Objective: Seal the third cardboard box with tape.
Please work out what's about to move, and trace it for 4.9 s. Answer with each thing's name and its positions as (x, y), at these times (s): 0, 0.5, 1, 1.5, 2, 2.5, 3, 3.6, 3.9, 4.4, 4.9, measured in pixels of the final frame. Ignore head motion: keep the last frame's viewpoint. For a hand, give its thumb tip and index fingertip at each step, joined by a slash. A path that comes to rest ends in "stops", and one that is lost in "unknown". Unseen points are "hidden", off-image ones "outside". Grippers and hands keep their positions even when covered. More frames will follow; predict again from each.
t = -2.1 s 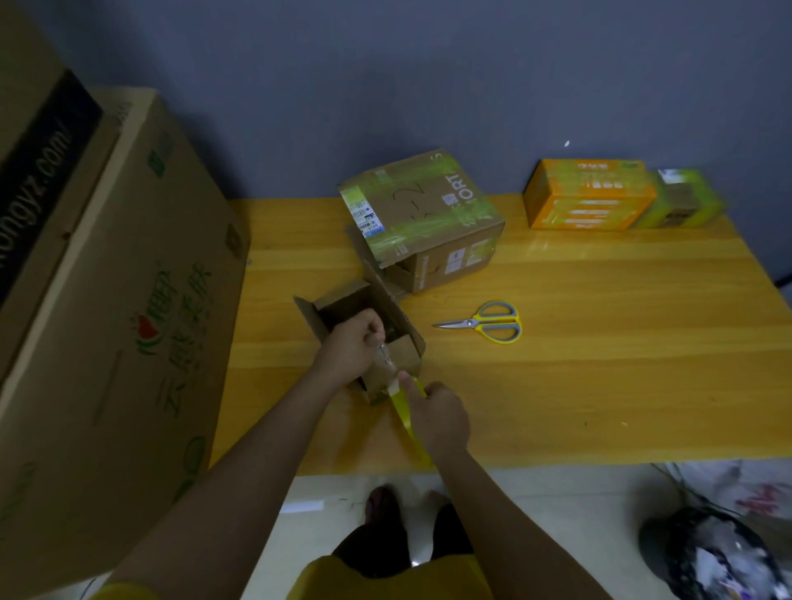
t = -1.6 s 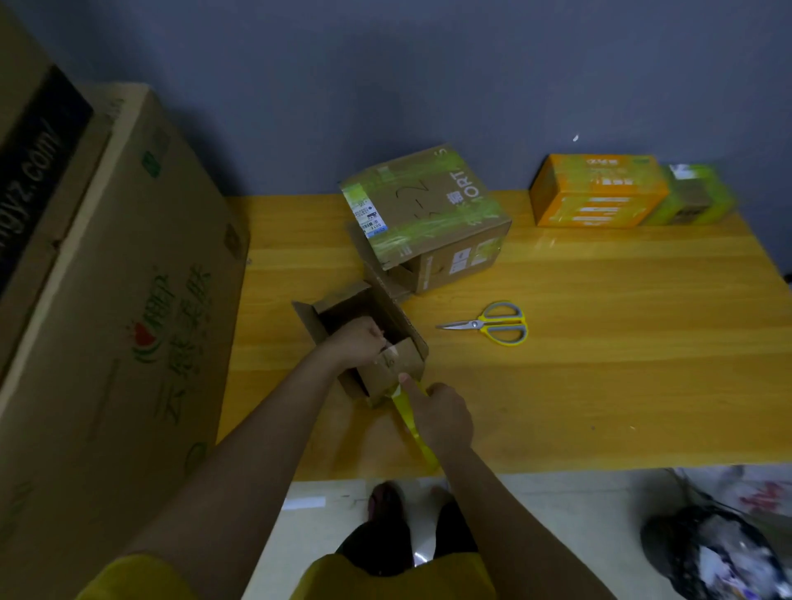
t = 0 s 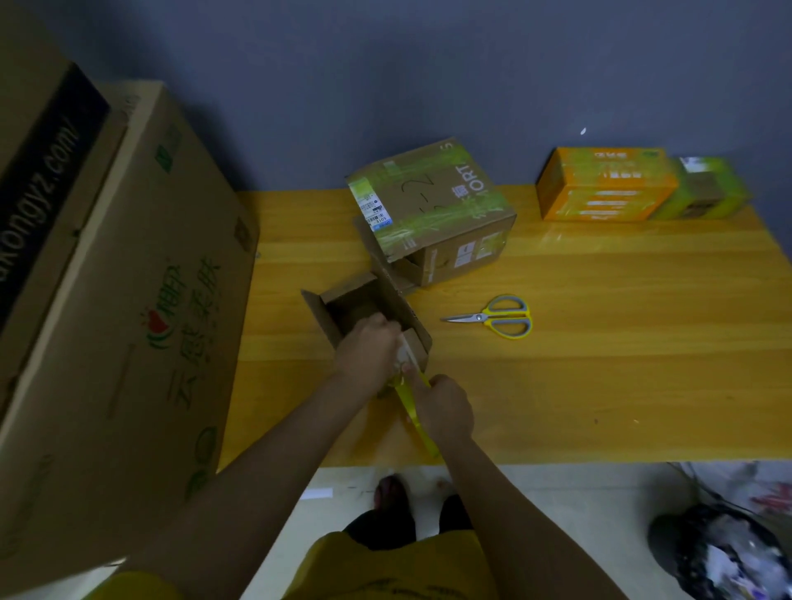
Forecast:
small brown cardboard box with red label: (371, 328) (372, 329) (373, 312) (375, 307) (379, 311) (377, 312) (373, 306) stops
yellow tape roll: (415, 411) (417, 417) (434, 420) (436, 403) (436, 403) (442, 406) (445, 413) (444, 413) (446, 411) (447, 411) (530, 367)
yellow-handled scissors: (494, 318) (494, 318) (494, 318) (494, 318) (490, 323) (498, 350) (466, 332) (466, 332) (501, 323) (493, 329) (493, 329)
left hand: (395, 336)/(394, 330) (399, 345)/(396, 361) (396, 322)/(400, 327) (394, 318)/(390, 317) (424, 360)/(388, 298) (440, 380)/(389, 318) (449, 396)/(391, 315) (450, 394)/(386, 314) (453, 392)/(388, 312) (451, 382)/(387, 320) (402, 332)/(385, 304)
right hand: (407, 363)/(428, 399) (410, 368)/(428, 405) (426, 379)/(433, 404) (503, 347)/(501, 328) (494, 325)/(500, 314) (496, 371)/(499, 351) (457, 350)/(472, 330) (467, 352)/(479, 331) (497, 328)/(512, 314) (429, 393)/(432, 402) (528, 405)/(522, 380)

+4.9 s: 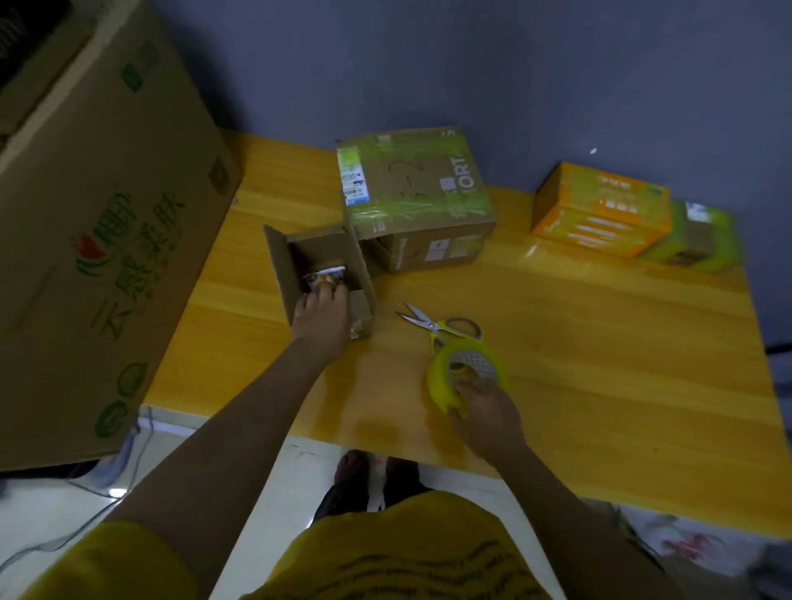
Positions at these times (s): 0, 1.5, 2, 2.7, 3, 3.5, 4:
small brown cardboard box with red label: (323, 278) (314, 321) (346, 315) (348, 318) (353, 323) (356, 322) (344, 337)
yellow tape roll: (465, 377) (513, 391) (513, 391) (513, 391) (513, 391) (516, 393) (512, 371)
left hand: (348, 313)/(340, 282) (347, 305)/(351, 314) (362, 339)/(358, 324) (327, 302)/(303, 264) (354, 339)/(342, 327) (359, 333)/(337, 302) (420, 324)/(424, 289)
right hand: (453, 412)/(456, 387) (368, 308)/(366, 306) (380, 334)/(389, 305) (367, 351)/(368, 310) (367, 353)/(358, 315) (497, 402)/(492, 387) (497, 391)/(510, 357)

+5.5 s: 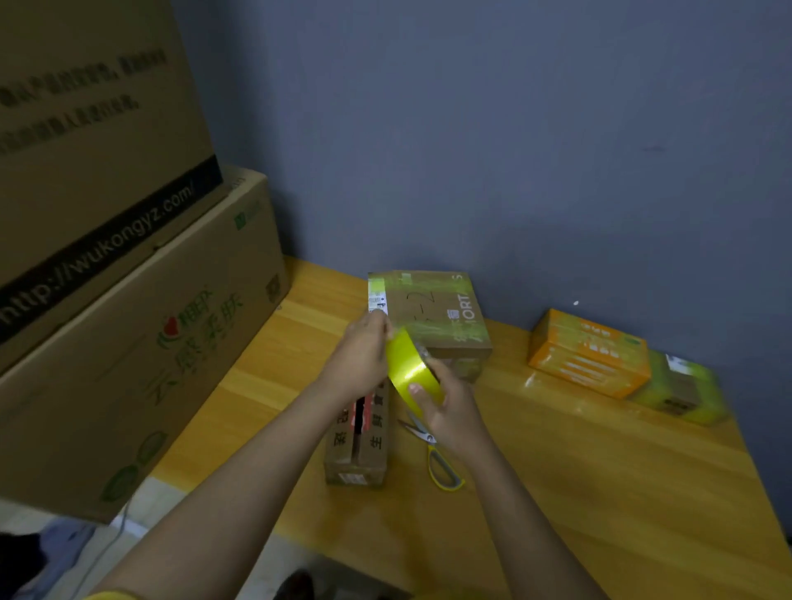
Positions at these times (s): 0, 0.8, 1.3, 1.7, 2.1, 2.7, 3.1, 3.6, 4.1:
yellow tape roll: (413, 372) (377, 418) (377, 419) (373, 406) (353, 422) (347, 430) (339, 426) (340, 430) (346, 430)
left hand: (385, 342)/(390, 340) (367, 342)/(359, 349) (361, 359)/(358, 364) (323, 370)/(320, 374) (313, 368)/(310, 372) (324, 379)/(311, 385) (319, 380)/(304, 384) (298, 370)/(284, 375) (319, 387)/(315, 391)
right hand: (407, 378)/(411, 358) (382, 378)/(406, 382) (381, 370)/(410, 380) (340, 359)/(369, 366) (332, 370)/(358, 370) (350, 391)/(355, 385) (332, 386)/(353, 392) (328, 384)/(357, 389) (338, 385)/(346, 411)

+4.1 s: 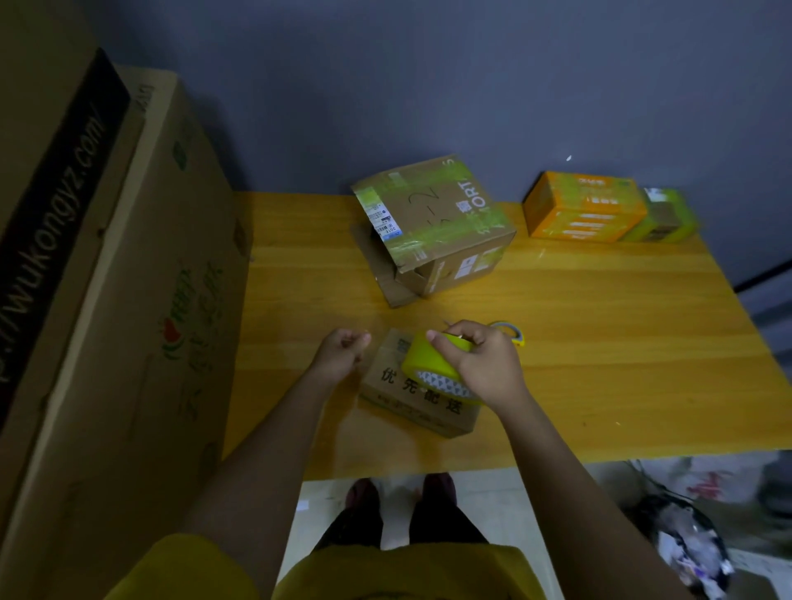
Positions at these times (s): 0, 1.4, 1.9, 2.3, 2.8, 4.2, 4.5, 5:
small brown cardboard box with red label: (417, 391) (412, 386) (427, 398) (453, 394) (461, 385) (515, 346) (518, 337) (511, 332)
yellow tape roll: (442, 367) (434, 364) (458, 371) (534, 410) (519, 423) (530, 401) stops
left hand: (367, 332)/(362, 338) (369, 355)/(380, 313) (413, 390)/(397, 325) (419, 396)/(406, 330) (425, 394)/(408, 327) (473, 338)/(421, 322) (476, 339)/(437, 352) (537, 378)/(443, 346)
right hand: (427, 328)/(440, 350) (417, 325)/(436, 342) (434, 335)/(461, 359) (490, 373)/(540, 396) (483, 387)/(522, 413) (502, 372)/(517, 377) (519, 336)/(517, 352) (508, 341)/(513, 328)

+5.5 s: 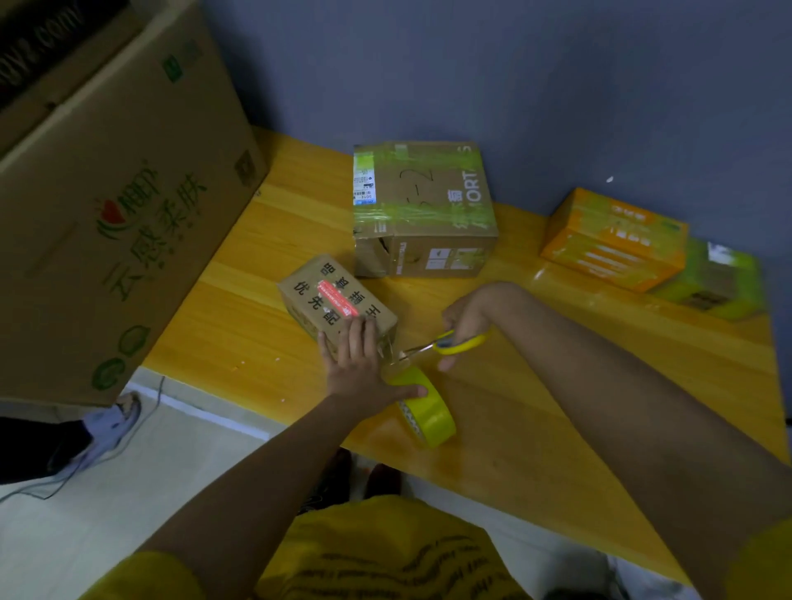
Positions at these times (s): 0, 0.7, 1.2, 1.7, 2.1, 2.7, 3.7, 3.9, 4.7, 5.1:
small brown cardboard box with red label: (338, 307) (341, 298) (336, 300) (335, 307) (331, 313) (329, 307) (319, 309) (332, 329) stops
yellow tape roll: (422, 406) (422, 401) (425, 398) (446, 379) (446, 379) (446, 379) (444, 384) (444, 371) (454, 288) (448, 269)
yellow-handled scissors: (442, 345) (472, 330) stops
left hand: (430, 386)/(367, 311) (427, 379)/(369, 305) (392, 344)/(365, 335) (329, 272)/(327, 247) (322, 284)/(316, 253) (320, 284)/(314, 254) (334, 310)/(342, 269) (390, 325)/(407, 301) (417, 242)/(418, 250) (400, 216)/(393, 233)
right hand: (433, 368)/(464, 339) (475, 337)/(490, 325) (433, 405)/(422, 382) (400, 348)/(417, 343) (394, 354)/(410, 352) (400, 352)/(433, 333) (410, 402)/(436, 385) (427, 398)/(440, 371) (453, 332)/(455, 308) (446, 312)/(450, 288)

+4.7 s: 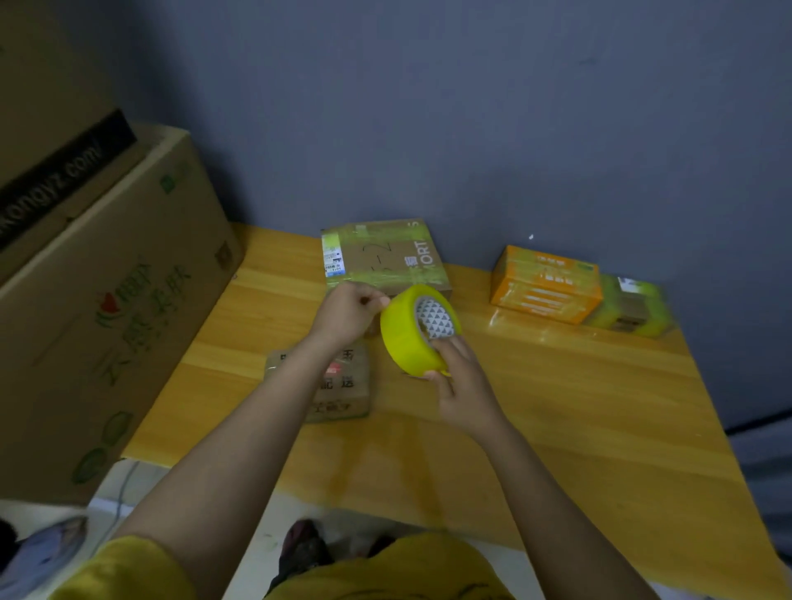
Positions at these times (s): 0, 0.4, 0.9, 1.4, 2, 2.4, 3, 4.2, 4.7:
yellow tape roll: (421, 330) (414, 315) (418, 285) (413, 277) (408, 317) (406, 350) (387, 388) (410, 396) (398, 394)
left hand: (385, 296)/(387, 303) (370, 277)/(365, 291) (378, 250)/(380, 247) (366, 238)/(372, 244) (386, 278)/(374, 287) (375, 283)/(367, 291) (358, 339)/(347, 348) (295, 340)/(291, 352) (290, 351)/(289, 363)
right hand: (425, 367)/(424, 347) (417, 349)/(418, 331) (420, 322)/(420, 304) (419, 315)/(416, 292) (411, 351)/(412, 333) (402, 366)/(408, 343) (379, 365)/(388, 369) (383, 365)/(397, 369) (378, 368)/(404, 377)

